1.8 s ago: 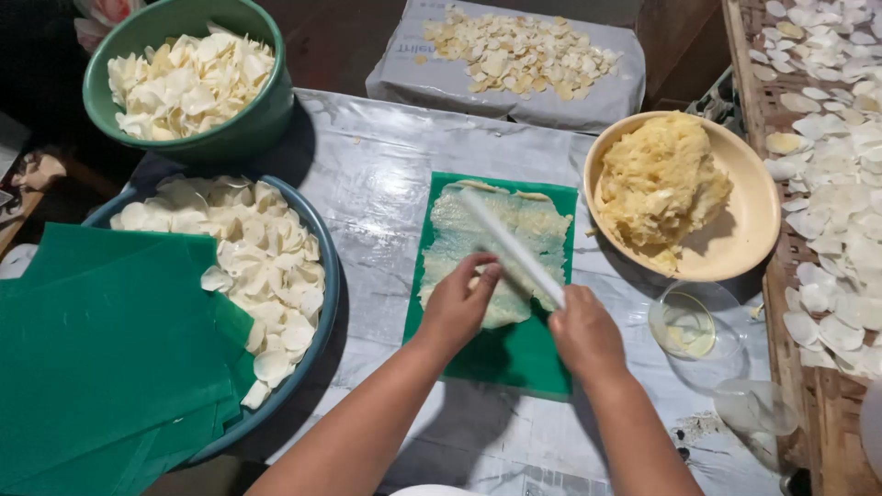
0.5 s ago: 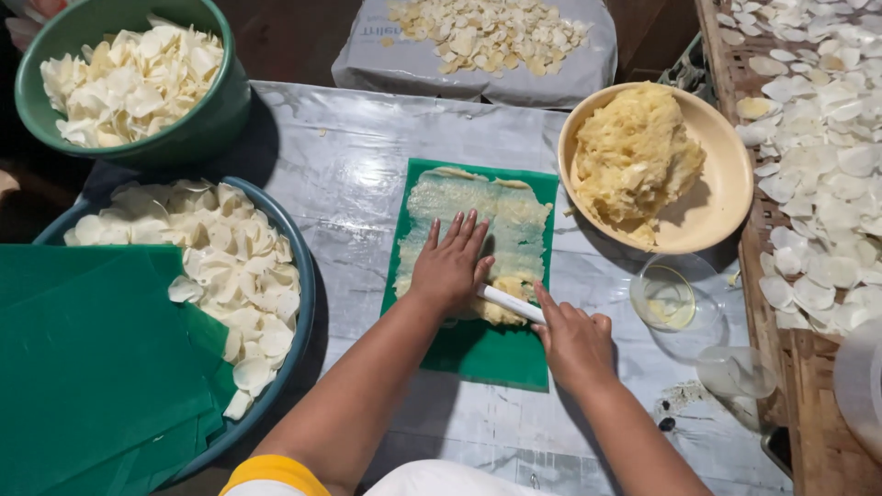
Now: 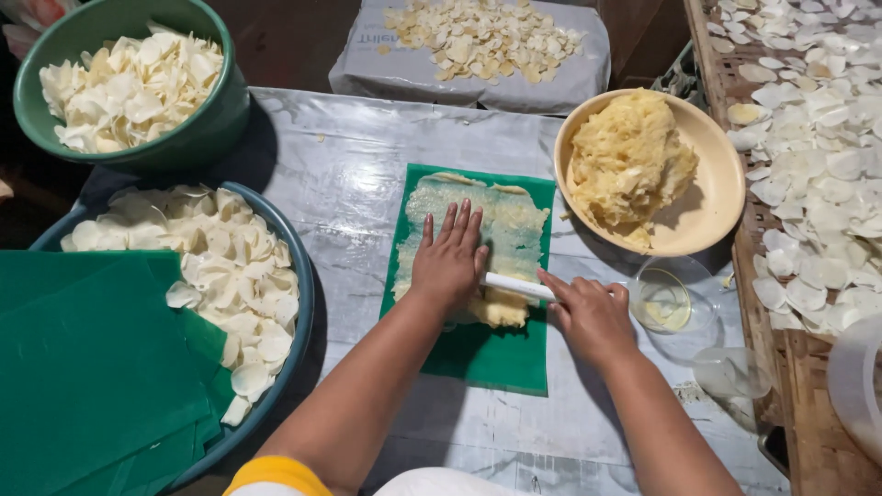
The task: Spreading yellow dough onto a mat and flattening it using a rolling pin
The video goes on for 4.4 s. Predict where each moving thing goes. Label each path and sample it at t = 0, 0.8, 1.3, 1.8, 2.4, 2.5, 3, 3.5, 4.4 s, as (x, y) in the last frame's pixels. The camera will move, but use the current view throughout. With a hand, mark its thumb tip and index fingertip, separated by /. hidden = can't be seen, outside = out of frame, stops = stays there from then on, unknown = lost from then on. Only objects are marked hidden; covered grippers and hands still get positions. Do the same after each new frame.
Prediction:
white pipe rolling pin: (510, 284) (504, 295) (500, 298) (503, 306) (502, 298) (500, 300) (505, 292) (495, 313) (500, 314)
flattened sheet of yellow dough: (474, 249) (478, 253) (480, 247) (473, 261) (472, 255) (473, 256) (471, 268) (471, 255) (468, 256)
left hand: (487, 250)/(480, 212) (474, 244)/(460, 209) (472, 249)/(464, 217) (476, 259)/(469, 220) (467, 266)/(460, 231) (468, 273)/(462, 235) (471, 260)/(458, 224) (471, 295)/(471, 252) (465, 289)/(463, 250)
right hand: (550, 308)/(541, 276) (534, 283)/(561, 262) (546, 296)/(555, 310) (537, 282)/(565, 260) (540, 297)/(551, 310) (533, 309)/(552, 316) (541, 286)/(553, 301) (535, 306)/(548, 323) (553, 344)/(530, 306)

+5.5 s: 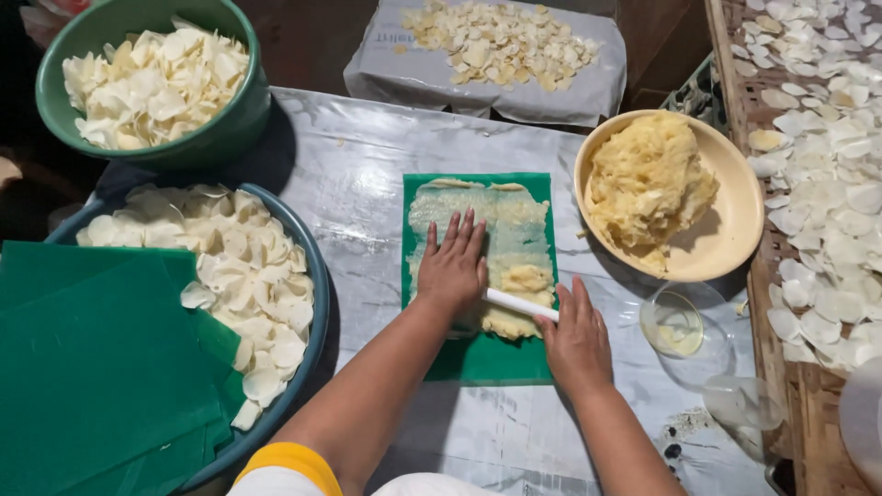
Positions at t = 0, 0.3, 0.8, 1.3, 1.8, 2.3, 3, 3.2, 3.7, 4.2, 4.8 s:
white pipe rolling pin: (513, 302) (509, 306) (507, 293) (496, 306) (493, 322) (494, 302) (491, 298) (496, 317) (508, 319) (500, 321) (499, 310)
left hand: (485, 262)/(483, 222) (494, 256)/(503, 216) (477, 256)/(473, 220) (469, 378)/(485, 362) (468, 313)/(472, 282) (466, 262)/(463, 229) (458, 250)/(447, 216) (454, 266)/(448, 230) (451, 283)/(452, 243) (461, 284)/(451, 250) (457, 265)/(449, 225)
right hand: (535, 319)/(561, 285) (537, 335)/(554, 298) (532, 293)/(560, 258) (556, 342)/(539, 315) (533, 337)/(514, 314) (512, 319)/(518, 280) (531, 325)/(519, 300) (536, 341)/(524, 319) (517, 340)/(531, 300) (530, 338)/(515, 315) (529, 295)/(544, 263)

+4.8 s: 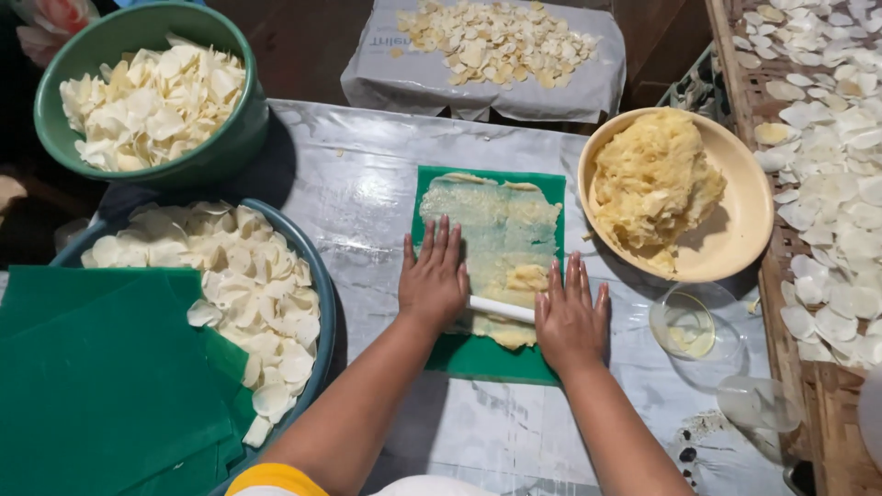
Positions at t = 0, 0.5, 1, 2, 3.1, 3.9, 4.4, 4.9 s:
white pipe rolling pin: (510, 311) (509, 310) (520, 294) (505, 327) (497, 304) (490, 297) (490, 307) (496, 326)
left hand: (467, 268)/(458, 227) (471, 279)/(462, 242) (475, 265)/(474, 230) (456, 295)/(456, 255) (453, 271)/(445, 235) (448, 256)/(440, 221) (447, 246)/(435, 213) (460, 322)/(461, 288)
right hand: (539, 296)/(554, 264) (531, 311)/(547, 271) (569, 312)/(552, 282) (531, 322)/(548, 287) (511, 302)/(525, 267) (511, 283)/(522, 248) (517, 273)/(536, 239) (528, 342)/(518, 322)

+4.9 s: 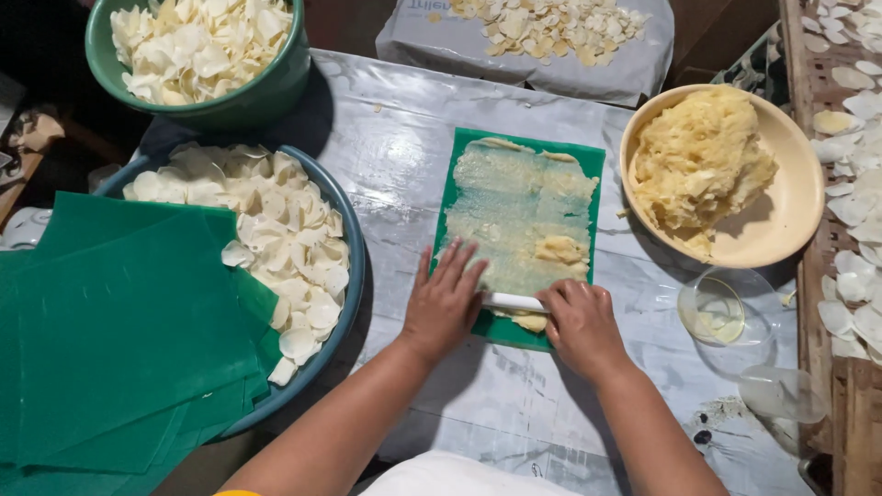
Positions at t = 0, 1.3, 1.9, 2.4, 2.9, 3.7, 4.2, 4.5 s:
white pipe rolling pin: (518, 302) (528, 302) (533, 318) (532, 306) (542, 279) (550, 334) (570, 255) (565, 259)
left hand: (484, 294)/(488, 260) (488, 264)/(485, 232) (484, 284)/(486, 246) (484, 273)/(481, 238) (495, 244)/(492, 209) (479, 316)/(476, 277) (509, 232)/(507, 205) (522, 203)/(513, 168)
right hand: (547, 321)/(539, 301) (559, 321)/(553, 295) (553, 329)/(567, 290) (554, 318)/(573, 278) (578, 304)/(570, 276) (566, 349)/(562, 311) (585, 271)/(571, 247) (588, 241)/(600, 212)

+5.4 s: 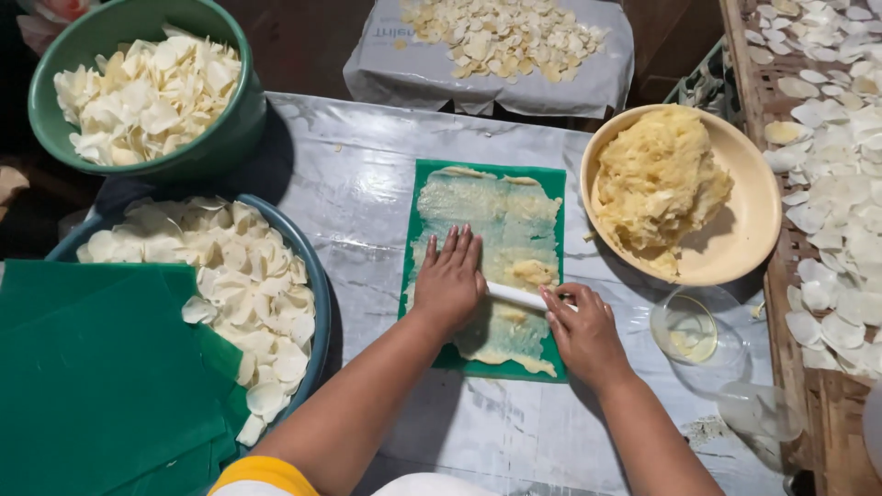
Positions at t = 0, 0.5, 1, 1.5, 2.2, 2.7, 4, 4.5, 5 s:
white pipe rolling pin: (532, 300) (528, 333) (518, 325) (518, 334) (523, 327) (521, 338) (517, 337) (511, 349) (505, 325)
left hand: (480, 274)/(480, 240) (471, 305)/(471, 265) (465, 308)/(468, 277) (460, 318)/(453, 282) (461, 301)/(454, 265) (452, 311)/(446, 273) (458, 298)/(450, 260) (457, 299)/(450, 257) (457, 272)/(443, 231)
right hand: (548, 317)/(539, 293) (540, 340)/(553, 304) (554, 344)/(539, 321) (546, 363)/(550, 325) (524, 333)/(551, 295) (512, 340)/(533, 300) (552, 355)/(541, 337) (522, 365)/(542, 320) (514, 317)/(541, 279)

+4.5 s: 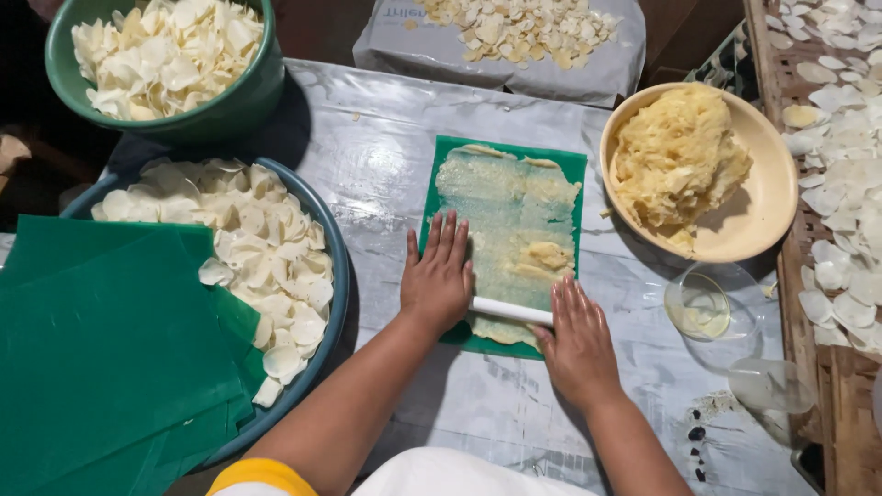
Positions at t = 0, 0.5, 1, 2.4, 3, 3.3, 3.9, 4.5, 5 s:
white pipe rolling pin: (524, 313) (518, 290) (520, 288) (549, 264) (540, 266) (545, 295) (535, 296) (569, 276) (540, 264)
left hand: (471, 264)/(465, 223) (472, 236)/(459, 197) (474, 251)/(466, 214) (496, 242)/(495, 207) (502, 207)/(488, 172) (491, 265)/(493, 227) (491, 267)/(484, 232) (511, 331)/(502, 330) (503, 289)/(502, 284)
right hand: (534, 329)/(554, 286) (527, 284)/(553, 248) (528, 287)/(547, 247) (547, 294)/(566, 252) (550, 243)/(572, 212) (545, 296)/(568, 267) (539, 284)/(565, 250) (584, 333)/(590, 311) (566, 313)/(564, 295)

